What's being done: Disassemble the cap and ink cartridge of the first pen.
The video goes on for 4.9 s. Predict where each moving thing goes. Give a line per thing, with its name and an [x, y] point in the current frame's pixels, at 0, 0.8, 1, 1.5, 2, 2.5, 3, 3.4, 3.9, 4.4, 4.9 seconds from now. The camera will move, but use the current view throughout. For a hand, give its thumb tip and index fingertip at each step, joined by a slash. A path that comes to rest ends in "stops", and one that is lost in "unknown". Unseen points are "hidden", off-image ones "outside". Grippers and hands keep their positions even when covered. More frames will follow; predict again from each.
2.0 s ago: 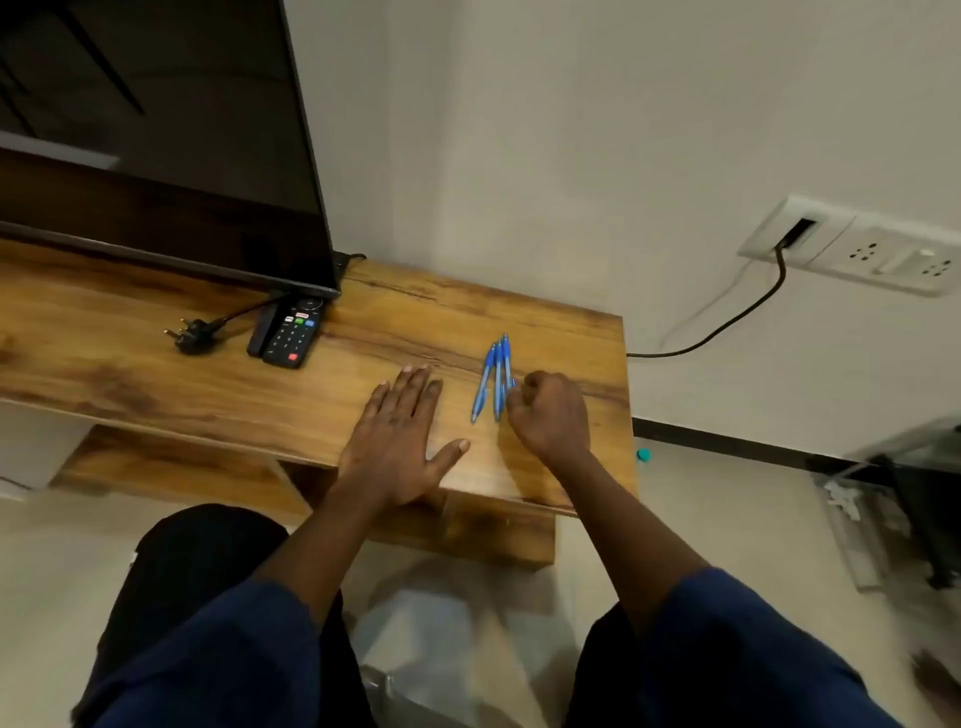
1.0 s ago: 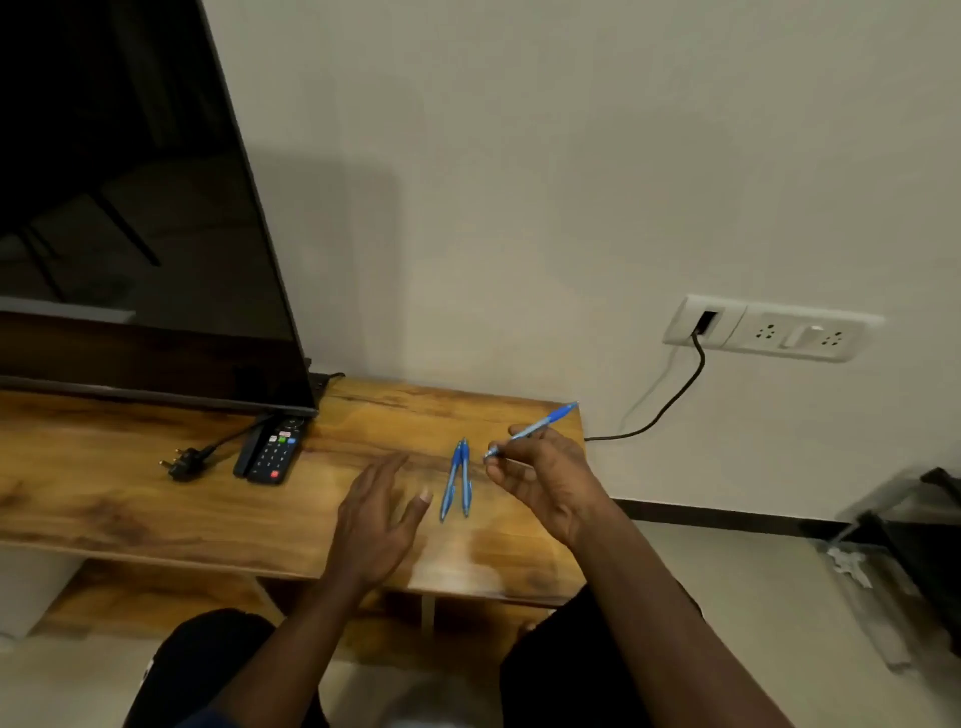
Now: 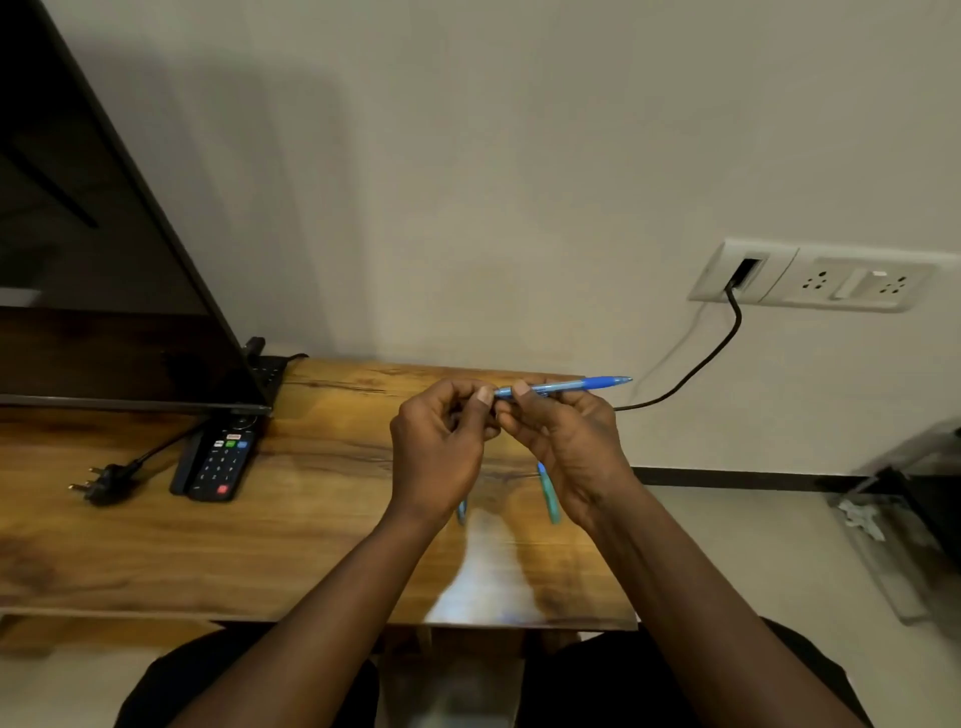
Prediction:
blue mechanical pen: [559, 387] [553, 399] [562, 394] [587, 399] [601, 402] [607, 404] [595, 407] [578, 410] [565, 415] [573, 411] [588, 414]
left hand: [480, 389]/[490, 393] [472, 380]/[481, 423] [464, 375]/[480, 416] [481, 461]/[490, 455] [481, 507]/[492, 495] [478, 505]/[484, 497] [483, 453]/[482, 434] [508, 436]/[507, 417] [492, 430]/[494, 426] [482, 441]/[487, 445] [478, 482]/[481, 482]
right hand: [518, 389]/[508, 393] [511, 397]/[499, 402] [518, 389]/[502, 396] [542, 397]/[532, 402] [559, 398]/[550, 404] [564, 401]/[550, 403] [552, 403]/[543, 410] [535, 411]/[527, 418] [522, 416]/[514, 422] [531, 411]/[524, 417] [548, 414]/[540, 418]

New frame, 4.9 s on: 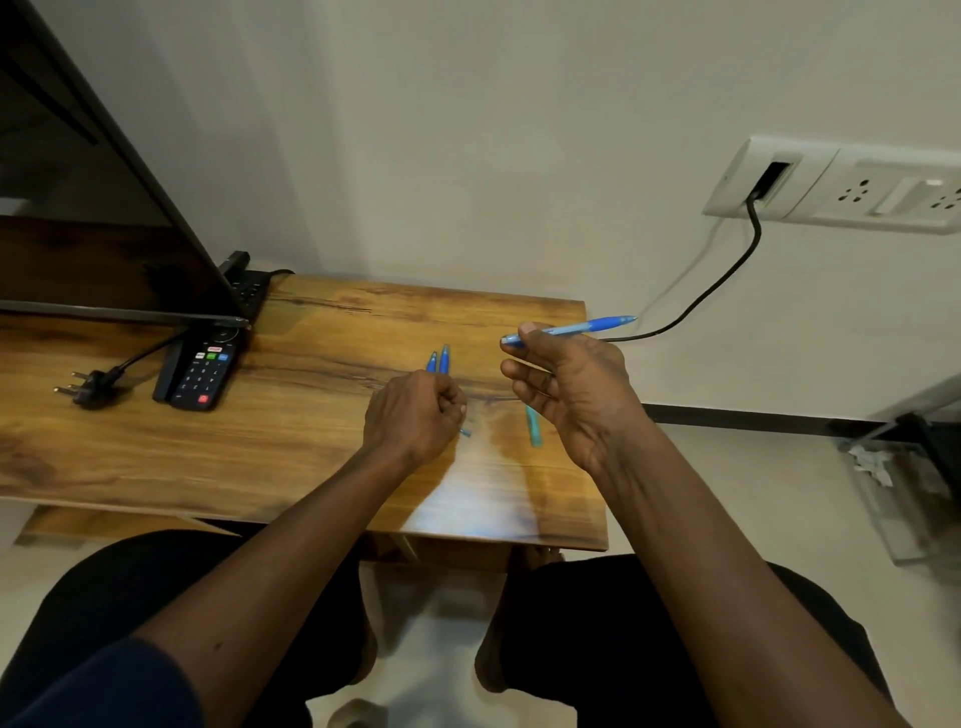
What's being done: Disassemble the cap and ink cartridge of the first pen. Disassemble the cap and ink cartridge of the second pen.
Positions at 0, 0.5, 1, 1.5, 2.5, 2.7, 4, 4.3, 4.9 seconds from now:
blue mechanical pen: [568, 330] [577, 328] [547, 310] [472, 302] [435, 306] [451, 313] [487, 434] [491, 441] [489, 446]
teal lead refill case: [535, 426] [535, 426] [535, 426] hidden hidden hidden [530, 406] [533, 408] [525, 408]
left hand: [458, 403]/[462, 403] [461, 404]/[462, 394] [472, 329]/[479, 290] [441, 296]/[447, 273] [394, 296]/[396, 283] [404, 309]/[414, 296] [504, 441]/[479, 429] [510, 445]/[485, 416] [507, 388]/[497, 369]
right hand: [523, 328]/[517, 333] [532, 327]/[524, 331] [499, 298]/[494, 314] [493, 292]/[474, 311] [481, 314]/[467, 318] [492, 307]/[485, 317] [526, 416]/[541, 398] [532, 419]/[545, 400] [519, 416]/[528, 409]

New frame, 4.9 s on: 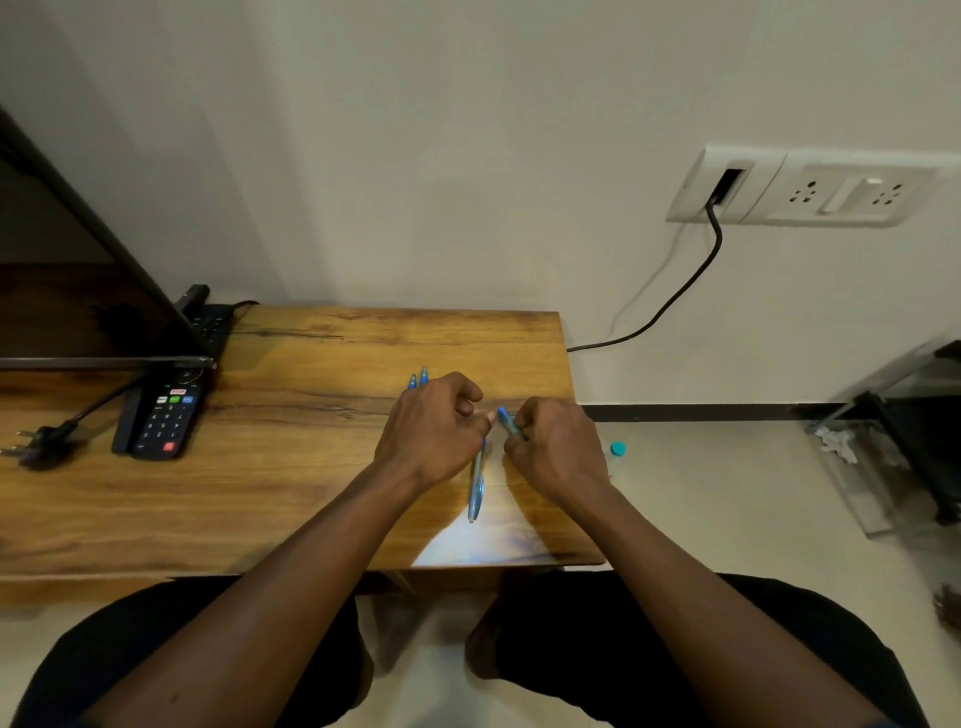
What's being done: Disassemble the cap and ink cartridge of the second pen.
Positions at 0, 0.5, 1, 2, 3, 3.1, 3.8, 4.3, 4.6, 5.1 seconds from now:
teal lead refill case: [512, 428] [494, 364] [473, 353] [547, 364] [518, 342] [512, 334] [466, 314] [461, 307] [465, 306] [461, 298]
small blue refill case cap: [503, 413] [469, 354] [463, 346] hidden [506, 410] [506, 410] hidden hidden hidden hidden
left hand: [491, 409]/[480, 390] [461, 348]/[463, 340] [452, 347]/[458, 342] [505, 407]/[511, 411] [479, 349]/[483, 346] [477, 341]/[482, 341] [429, 344]/[452, 338] [428, 330]/[443, 335] [434, 340]/[449, 338] [427, 330]/[450, 330]
right hand: [506, 435]/[514, 427] [470, 360]/[473, 357] [470, 353]/[468, 354] [549, 365]/[545, 363] [503, 337]/[507, 332] [500, 326]/[502, 324] [456, 308]/[469, 291] [454, 300]/[470, 276] [457, 301]/[474, 277] [455, 292]/[471, 262]

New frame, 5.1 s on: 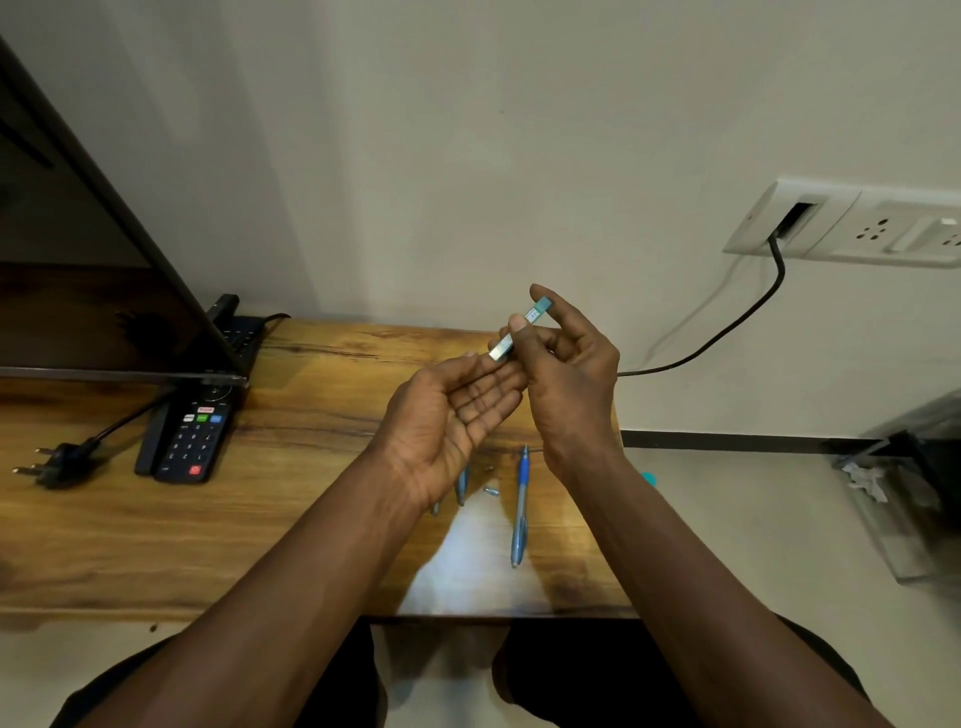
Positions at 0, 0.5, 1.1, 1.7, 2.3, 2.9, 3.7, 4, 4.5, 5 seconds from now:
teal lead refill case: [520, 329] [527, 331] [524, 331] [524, 337] [524, 348] [531, 349] [509, 364] [506, 363] [502, 365] [535, 390]
left hand: [482, 362]/[507, 363] [487, 377]/[514, 363] [498, 369]/[511, 365] [493, 363]/[500, 365] [490, 360]/[500, 373] [490, 368]/[490, 367] [494, 364]/[490, 359] stops
right hand: [514, 323]/[531, 290] [521, 324]/[537, 301] [518, 322]/[535, 296] [522, 329]/[532, 316] [520, 338]/[521, 339] [525, 341]/[524, 343] [511, 353]/[515, 351] [511, 355]/[510, 357] [503, 359]/[501, 357] [543, 384]/[544, 368]

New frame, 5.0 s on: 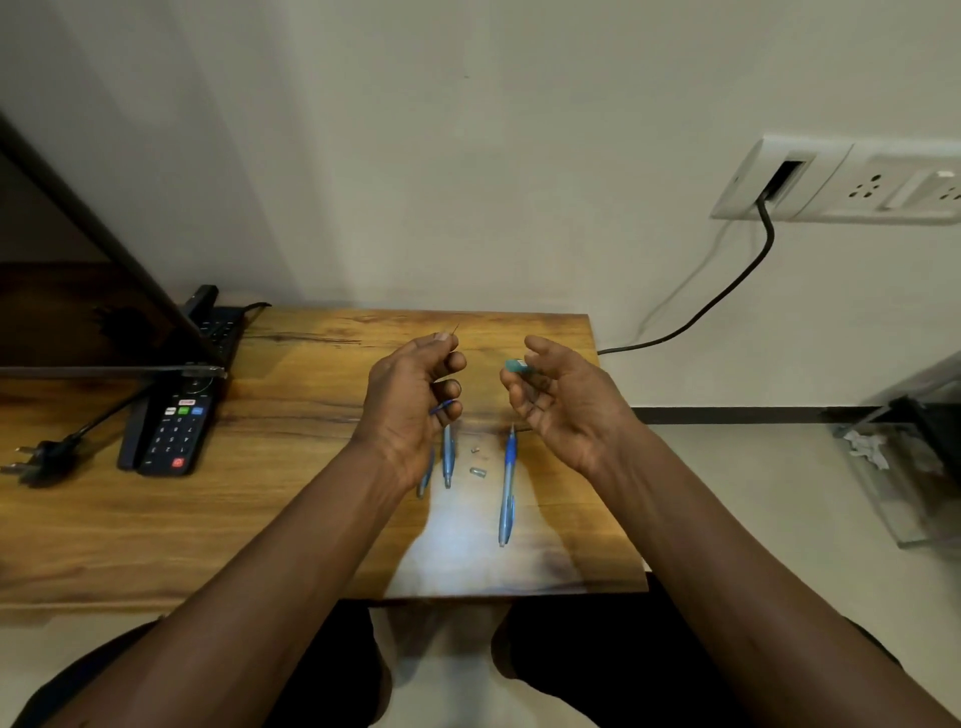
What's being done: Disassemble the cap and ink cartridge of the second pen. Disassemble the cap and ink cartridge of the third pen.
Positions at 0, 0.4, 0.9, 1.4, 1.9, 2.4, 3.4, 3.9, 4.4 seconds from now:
blue mechanical pen: [508, 485] [508, 485] [508, 485] [508, 485] [506, 486] [474, 359] [475, 298] stops
teal lead refill case: [517, 368] [564, 420] [560, 435] stops
left hand: [452, 340]/[461, 339] [477, 359]/[484, 360] [482, 368]/[491, 371] [450, 373]/[459, 379] [435, 379]/[445, 385] [403, 332]/[409, 340] [430, 287]/[429, 290] [432, 291]/[429, 295] [432, 288]/[433, 284]
right hand: [524, 361]/[526, 345] [556, 409]/[568, 395] [551, 425]/[566, 400] [518, 415]/[544, 422] [494, 483]/[518, 450] [474, 346]/[466, 353] [481, 290]/[482, 293] [486, 290]/[487, 288] [487, 289]/[489, 285]

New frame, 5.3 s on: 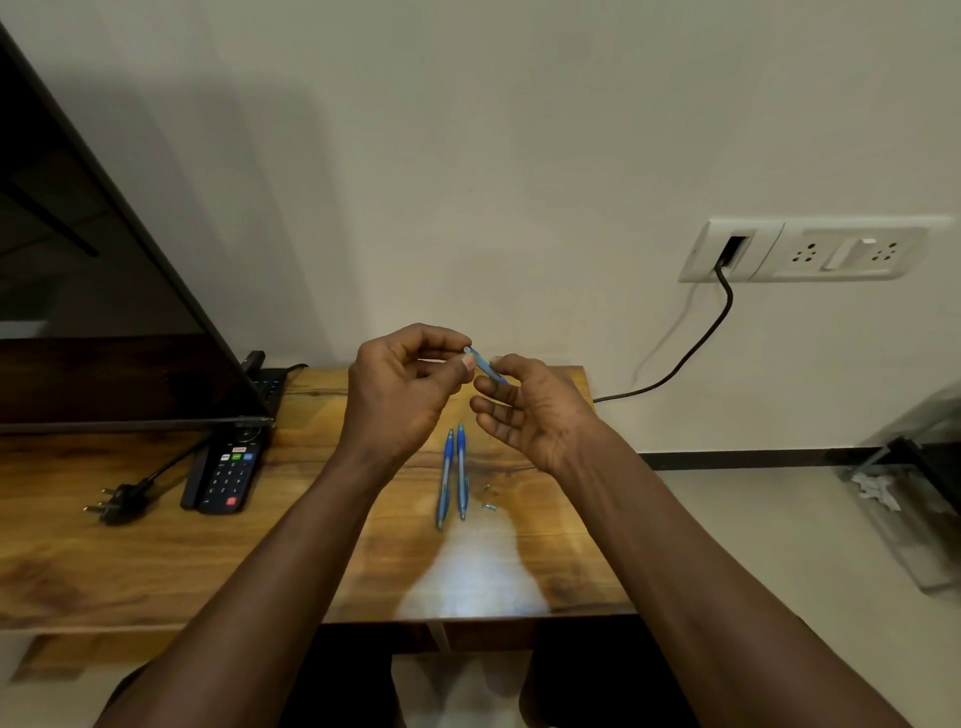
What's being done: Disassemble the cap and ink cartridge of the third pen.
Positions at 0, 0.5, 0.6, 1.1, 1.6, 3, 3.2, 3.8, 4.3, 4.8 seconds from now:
blue mechanical pen: [488, 368] [510, 402] [513, 424] [522, 489] [519, 493] [513, 506] stops
small blue refill case cap: hidden [543, 466] [543, 466] [543, 466] [543, 466] [529, 443] [529, 443] [530, 444] [530, 446] [524, 439]
left hand: [463, 359]/[463, 342] [507, 411]/[500, 416] [516, 436]/[499, 433] [529, 512]/[515, 495] [535, 505]/[510, 497] [525, 442]/[533, 434] [532, 438]/[532, 433] [533, 446]/[532, 445] [524, 446]/[527, 440] [521, 443]/[520, 440]
right hand: [491, 364]/[479, 371] [504, 394]/[512, 386] [505, 412]/[514, 404] [546, 461]/[566, 451] [546, 481]/[568, 452] [571, 490]/[573, 474] [570, 487]/[573, 472] [566, 484]/[565, 465] [566, 480]/[563, 461] [569, 474]/[559, 454]

